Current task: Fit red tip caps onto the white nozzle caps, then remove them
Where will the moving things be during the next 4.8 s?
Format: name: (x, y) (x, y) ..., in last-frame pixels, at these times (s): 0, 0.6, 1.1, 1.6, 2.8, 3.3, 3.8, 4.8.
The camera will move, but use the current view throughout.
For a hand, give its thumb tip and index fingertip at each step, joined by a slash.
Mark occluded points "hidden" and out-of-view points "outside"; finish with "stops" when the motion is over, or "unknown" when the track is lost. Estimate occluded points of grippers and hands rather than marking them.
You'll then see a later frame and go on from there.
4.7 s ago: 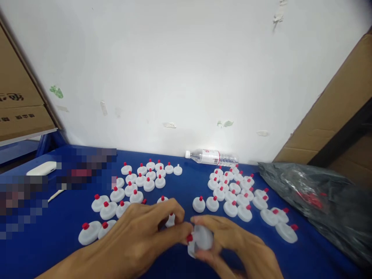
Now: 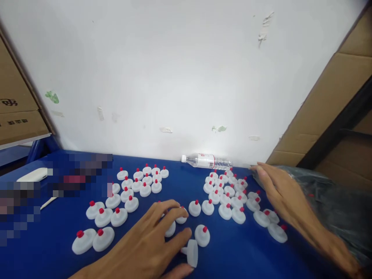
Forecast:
white nozzle cap: (191, 253) (196, 267) (193, 258) (180, 255) (183, 256) stops
bunch of red-tipped white nozzle caps: (230, 195) (230, 194) (229, 194) (228, 196) (210, 201) (207, 201) (198, 201) (188, 206)
bunch of red-tipped white nozzle caps: (128, 194) (128, 194) (128, 194) (128, 194) (129, 196) (137, 202) (139, 201) (145, 206)
left hand: (188, 256)/(191, 233) (189, 252)/(186, 254) (180, 248)/(184, 252) (179, 246)/(190, 251) (136, 165)/(138, 157) (148, 171)/(149, 166) (147, 164)/(150, 159) (125, 197)/(136, 182)
right hand: (258, 173)/(248, 172) (251, 178)/(240, 175) (249, 179)/(241, 178) (249, 176)/(234, 176) (234, 165)/(230, 164) (217, 171)/(208, 169) (200, 168)/(195, 167) (204, 256)/(204, 202)

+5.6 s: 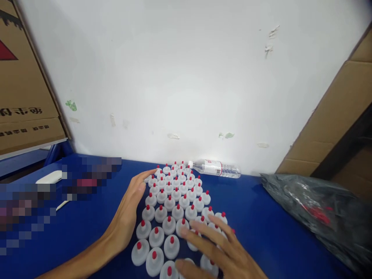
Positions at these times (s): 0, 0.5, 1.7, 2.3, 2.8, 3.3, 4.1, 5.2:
white nozzle cap: hidden hidden hidden (254, 230) (218, 269) (214, 271) hidden (219, 243)
bunch of red-tipped white nozzle caps: (192, 203) (195, 205) (211, 194) (214, 198) stops
bunch of red-tipped white nozzle caps: (160, 205) (163, 196) (165, 187) stops
left hand: (141, 182)/(154, 172) (152, 164)/(152, 159) (139, 168)/(144, 176) (154, 220)/(162, 226) unknown
right hand: (191, 271)/(179, 260) outside/(129, 277) (220, 231)/(207, 226) (249, 221)/(252, 223) outside/(199, 261) outside/(200, 259) unknown

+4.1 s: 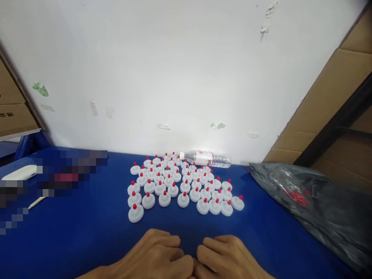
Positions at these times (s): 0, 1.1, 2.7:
white nozzle cap: (227, 208) (226, 209) (197, 250)
left hand: (190, 264)/outside (167, 220)/(183, 222) (174, 239)/(167, 256)

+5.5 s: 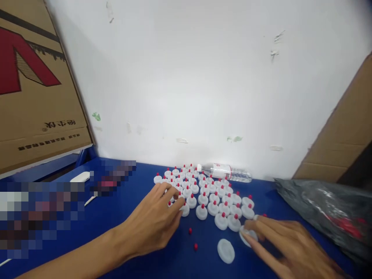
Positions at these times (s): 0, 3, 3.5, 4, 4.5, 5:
white nozzle cap: (249, 236) (244, 242) stops
white nozzle cap: hidden (260, 210) (261, 210) (256, 236) (257, 239) (257, 239)
left hand: (179, 210)/(183, 210) (185, 256)/(192, 258) (185, 235)/(203, 242) (186, 234)/(201, 246) (190, 239)/(201, 241) (189, 238)/(202, 239)
right hand: (252, 238)/(245, 235) (257, 210)/(255, 202) (261, 215)/(259, 215) (254, 229)/(255, 230) (255, 222)/(256, 216) (260, 208)/(262, 210)

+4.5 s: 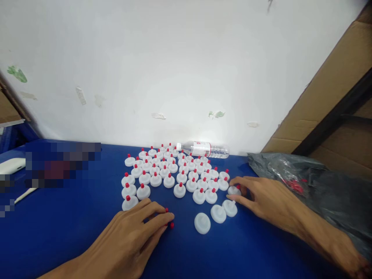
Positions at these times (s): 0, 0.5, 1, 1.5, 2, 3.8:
white nozzle cap: (234, 192) (232, 197) (243, 191) (203, 276) hidden (235, 194)
red tip cap: (238, 187) (237, 187) (235, 188) hidden hidden (160, 227)
left hand: (163, 222)/(176, 221) (162, 222)/(177, 219) (159, 223)/(175, 216) (172, 273)/(180, 248) unknown
right hand: (229, 193)/(230, 188) (235, 181)/(237, 182) (233, 192)/(232, 187) outside/(194, 254) unknown

